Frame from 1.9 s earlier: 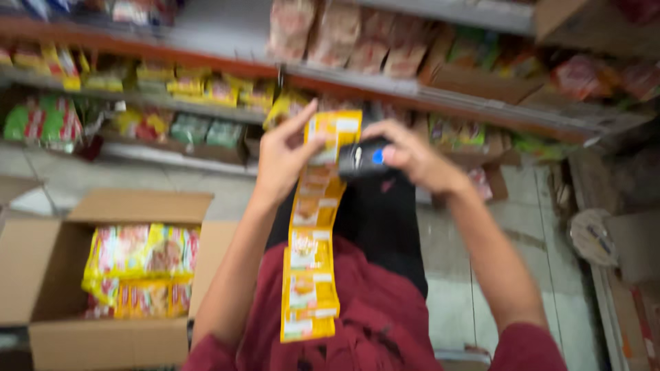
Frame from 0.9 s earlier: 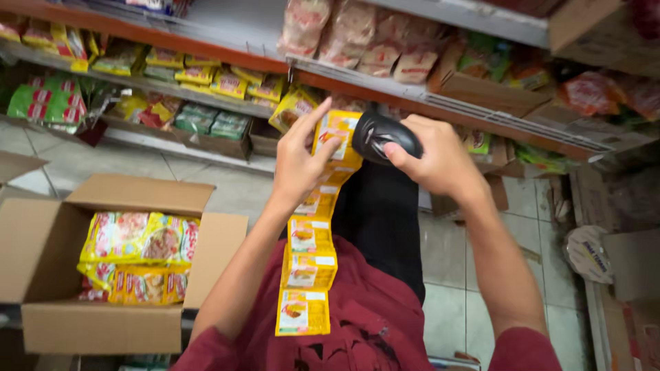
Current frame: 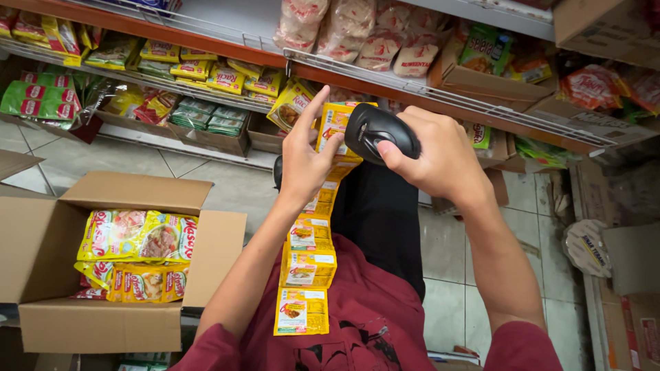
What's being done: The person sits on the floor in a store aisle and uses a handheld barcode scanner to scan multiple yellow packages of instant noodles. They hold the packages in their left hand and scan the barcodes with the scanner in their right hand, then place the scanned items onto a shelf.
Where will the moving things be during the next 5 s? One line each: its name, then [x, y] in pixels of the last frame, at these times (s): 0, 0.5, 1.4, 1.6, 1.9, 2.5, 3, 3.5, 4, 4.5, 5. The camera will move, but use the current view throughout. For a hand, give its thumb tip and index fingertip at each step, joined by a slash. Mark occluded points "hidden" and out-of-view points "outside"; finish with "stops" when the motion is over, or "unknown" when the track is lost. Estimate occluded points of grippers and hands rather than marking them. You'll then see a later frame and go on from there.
black handheld barcode scanner: [381, 134] [388, 108] [388, 131] [384, 136] [385, 142] [385, 145] [376, 160] [369, 170] [370, 173] [380, 146] [379, 163]
strip of yellow Masako sachets: [310, 221] [317, 200] [318, 209] [318, 212] [318, 214] [318, 215] [323, 209] [323, 206] [325, 201] [328, 208] [329, 207]
left hand: [340, 138]/[323, 88] [329, 126]/[298, 55] [340, 123]/[323, 70] [342, 126]/[325, 74] [338, 135]/[325, 86] [326, 160]/[308, 107] [331, 161]/[331, 132] [332, 161]/[328, 125] [322, 131]/[324, 110] [333, 160]/[339, 141] [334, 162]/[332, 122]
right hand: [382, 150]/[393, 136] [413, 88]/[371, 111] [387, 146]/[399, 131] [386, 152]/[399, 137] [387, 159]/[399, 143] [410, 123]/[369, 134] [382, 166]/[386, 162] [371, 186]/[381, 171] [385, 163]/[367, 167] [396, 144]/[385, 157] [381, 174]/[390, 164]

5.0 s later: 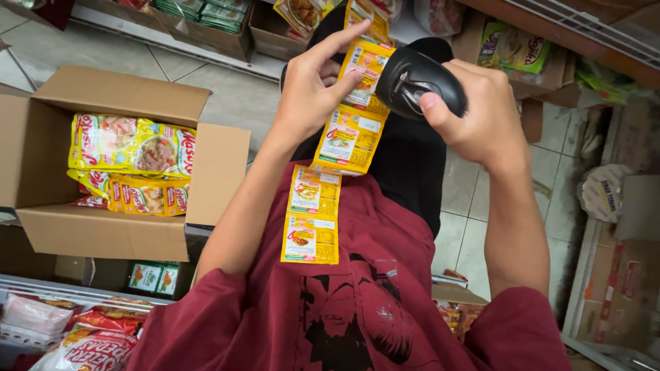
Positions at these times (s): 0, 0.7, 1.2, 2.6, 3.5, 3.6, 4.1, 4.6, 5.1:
black handheld barcode scanner: [419, 86] [408, 99] [399, 96] [440, 86] [424, 89] [423, 91] [429, 90] [470, 59] [453, 89]
strip of yellow Masako sachets: [348, 136] [343, 140] [336, 137] [368, 118] [361, 118] [361, 121] [368, 116] [397, 92] [385, 94]
left hand: [359, 78]/[364, 20] [361, 70]/[359, 17] [345, 54]/outside [388, 58]/[395, 26] [382, 67]/[389, 21] [386, 63]/[398, 34] [388, 58]/[390, 6] [395, 84]/[395, 6] [391, 74]/[401, 27]
right hand: [421, 101]/[433, 87] [417, 112]/[416, 95] [434, 81]/[390, 100] [429, 109]/[447, 79] [417, 113]/[437, 87] [415, 115]/[435, 86] [446, 90]/[433, 87] [513, 43]/[449, 54] [450, 109]/[461, 92]

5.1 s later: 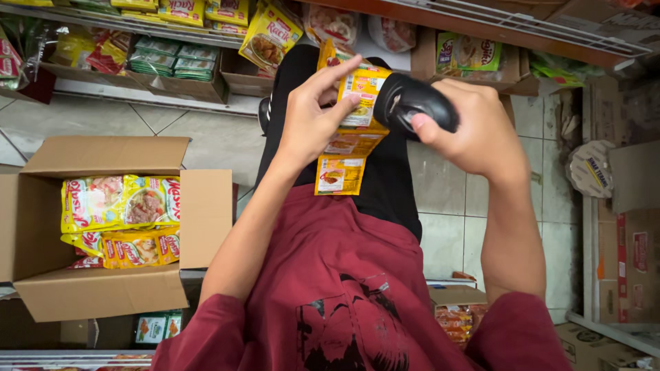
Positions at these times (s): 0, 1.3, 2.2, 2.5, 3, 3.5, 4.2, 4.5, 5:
black handheld barcode scanner: [415, 105] [407, 84] [404, 98] [403, 100] [397, 111] [399, 110] [422, 93] [414, 107] [409, 111]
strip of yellow Masako sachets: [356, 118] [364, 108] [353, 95] [352, 93] [350, 92] [354, 92] [361, 86] [360, 85] [355, 84]
left hand: [358, 100]/[358, 59] [357, 109]/[361, 66] [358, 94]/[361, 59] [349, 89]/[352, 44] [355, 93]/[352, 44] [344, 71]/[337, 23] [354, 95]/[361, 66] [359, 92]/[361, 43] [355, 87]/[357, 35]
right hand: [415, 123]/[424, 106] [423, 79]/[399, 99] [392, 118]/[412, 102] [392, 124]/[409, 96] [390, 136]/[409, 111] [415, 106]/[397, 105] [418, 104]/[427, 95] [402, 122]/[412, 93] [403, 132]/[418, 107]

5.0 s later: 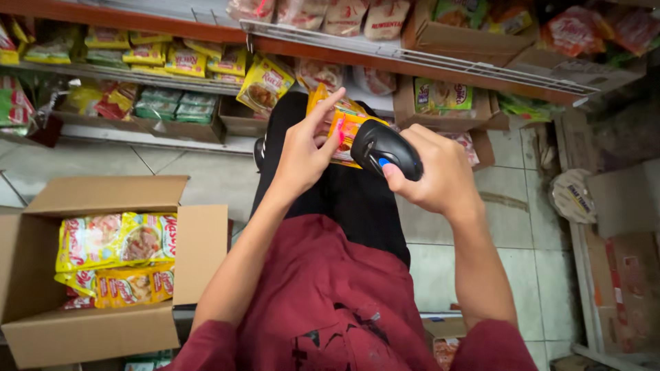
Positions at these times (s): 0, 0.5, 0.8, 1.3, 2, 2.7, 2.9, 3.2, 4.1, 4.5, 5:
black handheld barcode scanner: [386, 149] [381, 153] [406, 128] outside outside outside outside stops
strip of yellow Masako sachets: [342, 129] [347, 129] [356, 126] [366, 42] outside outside outside outside [337, 22] [336, 69] [321, 66]
left hand: [342, 132]/[342, 89] [342, 135]/[334, 90] [325, 105]/[324, 73] [349, 103]/[354, 91] outside outside outside outside outside [342, 21]/[322, 0] [316, 38]/[303, 21]
right hand: [385, 168]/[397, 147] [403, 151]/[386, 132] [438, 107]/[391, 116] outside outside outside outside outside outside [357, 14]/[362, 11] [334, 121]/[327, 108]

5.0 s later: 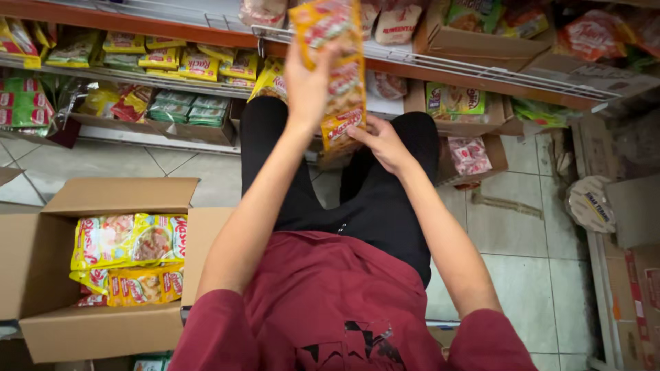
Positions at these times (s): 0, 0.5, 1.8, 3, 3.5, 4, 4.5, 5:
strip of yellow Masako sachets: [338, 77] [365, 93] [374, 28] outside outside outside outside hidden
left hand: [334, 50]/[322, 34] [324, 64]/[344, 67] [379, 43]/[350, 1] unknown
right hand: [349, 130]/[343, 118] [377, 53]/[375, 40] [418, 76]/[355, 73] outside unknown

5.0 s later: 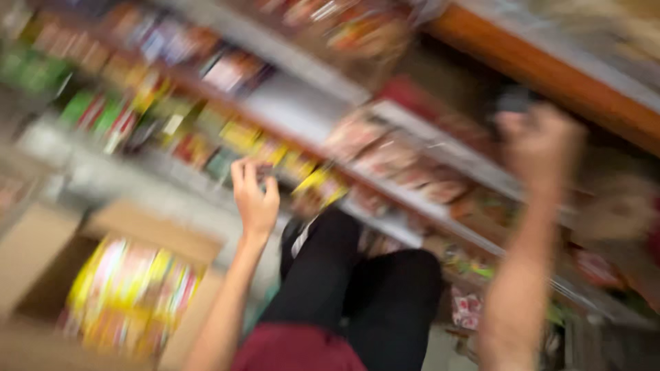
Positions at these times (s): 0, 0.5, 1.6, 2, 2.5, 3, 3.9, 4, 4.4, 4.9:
black handheld barcode scanner: [514, 106] [318, 256] [289, 224] [300, 230] [277, 292] [343, 292] [327, 356] [344, 353] [354, 317] [350, 317]
strip of yellow Masako sachets: [158, 266] [158, 266] [158, 266] [166, 235] [204, 325] [302, 318] [291, 316] [293, 315] [292, 320] [289, 322]
left hand: [268, 177]/[267, 164] [238, 269]/[219, 250] [189, 223]/[186, 203] [160, 233]/[149, 210] [206, 347]/[193, 336] outside [304, 268]/[308, 256] [308, 273]/[312, 262] [315, 291]/[318, 280] [316, 298]/[317, 287]
right hand: [501, 114]/[522, 132] [338, 259]/[296, 269] [295, 232]/[274, 230] [303, 236]/[286, 235] [279, 290]/[265, 305] [321, 314]/[301, 297] [337, 362]/[314, 350] [364, 366]/[331, 347] [347, 342]/[364, 334] [343, 342]/[360, 333]

